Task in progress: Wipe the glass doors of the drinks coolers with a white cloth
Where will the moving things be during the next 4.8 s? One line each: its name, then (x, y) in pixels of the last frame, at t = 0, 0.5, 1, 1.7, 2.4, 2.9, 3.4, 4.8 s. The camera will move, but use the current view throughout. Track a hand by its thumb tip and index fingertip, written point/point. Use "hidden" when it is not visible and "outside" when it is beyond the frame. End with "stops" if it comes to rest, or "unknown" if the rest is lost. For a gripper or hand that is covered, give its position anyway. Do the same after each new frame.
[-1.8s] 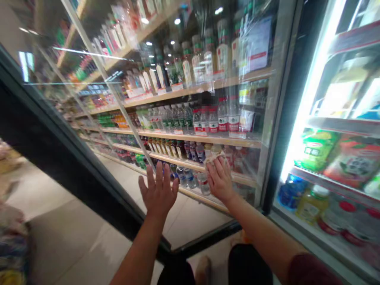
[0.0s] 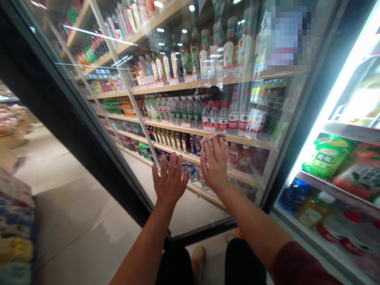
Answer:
white cloth: (214, 140) (137, 119) (208, 163) (244, 124) (277, 157) (238, 152) (213, 162) (217, 155)
right hand: (203, 159)/(203, 142) (147, 143)/(128, 128) (203, 174)/(197, 166) (232, 143)/(234, 127) (268, 159)/(275, 151) (229, 163)/(232, 150) (210, 171)/(204, 160) (212, 164)/(216, 149)

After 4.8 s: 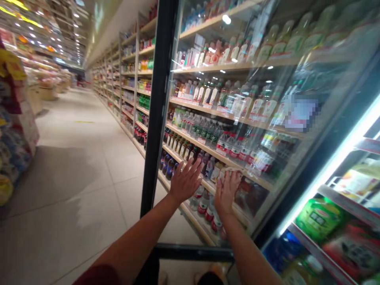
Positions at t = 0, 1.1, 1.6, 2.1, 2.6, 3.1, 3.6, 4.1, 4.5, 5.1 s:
white cloth: (230, 174) (201, 164) (193, 154) (194, 143) (195, 130) (193, 127) (196, 121) (187, 125) (194, 125) (195, 129)
left hand: (201, 180)/(204, 166) (198, 172)/(202, 158) (194, 160)/(206, 154) unknown
right hand: (222, 181)/(231, 168) (233, 180)/(241, 168) (232, 179)/(238, 167) (231, 178)/(236, 166) (231, 178)/(236, 166) (231, 179)/(235, 167) (230, 180)/(232, 168) (229, 183)/(231, 171) stops

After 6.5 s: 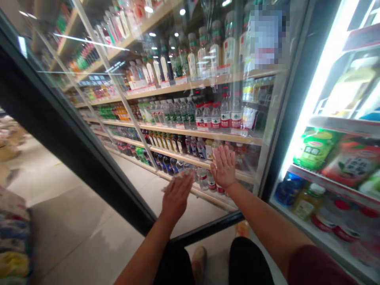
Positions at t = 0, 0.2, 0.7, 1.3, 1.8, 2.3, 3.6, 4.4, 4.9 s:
white cloth: (183, 176) (126, 153) (135, 138) (182, 146) (188, 155) (223, 131) (218, 166) (213, 146) (236, 147)
left hand: (184, 187)/(196, 175) (150, 171)/(142, 155) (158, 157)/(149, 137) (196, 167)/(189, 138) (187, 171)/(189, 158) (186, 176)/(181, 163) stops
right hand: (212, 163)/(216, 149) (212, 163)/(216, 150) (213, 163)/(216, 150) (202, 173)/(203, 159) (190, 180)/(183, 166) (219, 147)/(230, 129) (213, 174)/(215, 163) (210, 161)/(213, 147) (229, 156)/(237, 141)

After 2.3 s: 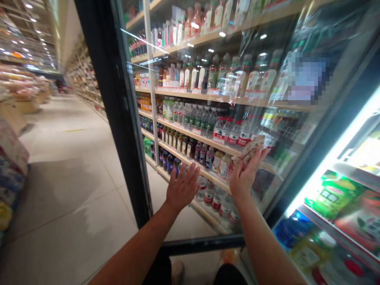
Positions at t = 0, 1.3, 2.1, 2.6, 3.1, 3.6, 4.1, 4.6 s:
white cloth: (251, 150) (233, 182) (235, 161) (256, 168) (275, 167) (273, 154) (215, 127) (221, 136)
right hand: (241, 164)/(260, 151) (225, 188)/(232, 178) (227, 175)/(236, 162) (246, 175)/(259, 163) (264, 171)/(278, 160) (260, 164)/(275, 153) (217, 152)/(216, 134) (219, 159)/(220, 142)

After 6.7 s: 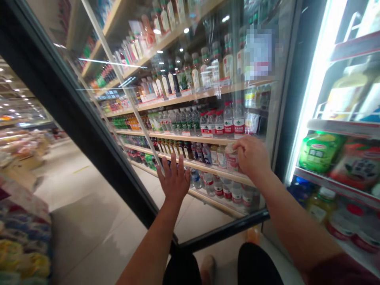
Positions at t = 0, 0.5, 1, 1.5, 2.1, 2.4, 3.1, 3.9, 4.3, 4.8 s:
white cloth: (233, 150) (205, 130) (207, 130) (196, 136) (211, 158) (223, 131) (236, 154) (256, 146) (265, 134) (250, 132)
right hand: (240, 146)/(234, 151) (207, 140)/(207, 124) (210, 148)/(205, 132) (198, 153)/(192, 138) (211, 163)/(205, 154) (226, 143)/(222, 129) (235, 157)/(234, 145) (253, 151)/(256, 139) (261, 141)/(268, 129) (247, 140)/(255, 126)

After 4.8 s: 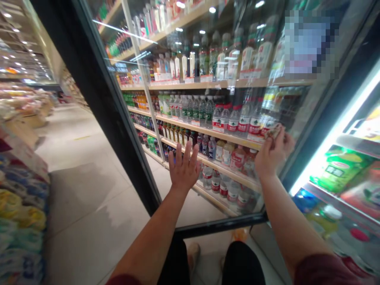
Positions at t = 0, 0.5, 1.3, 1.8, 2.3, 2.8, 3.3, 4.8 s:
white cloth: (274, 134) (224, 131) (221, 112) (243, 122) (256, 132) (283, 136) (241, 121) (197, 139)
left hand: (200, 160)/(197, 146) (201, 161)/(198, 146) (200, 161)/(198, 146) (201, 161)/(198, 146) (201, 162)/(197, 146) (201, 161)/(198, 146) (202, 163)/(200, 147) (217, 159)/(219, 141)
right hand: (268, 142)/(281, 129) (224, 142)/(221, 125) (225, 126)/(217, 109) (243, 134)/(240, 119) (255, 143)/(256, 128) (282, 143)/(290, 127) (238, 128)/(237, 115) (208, 150)/(197, 139)

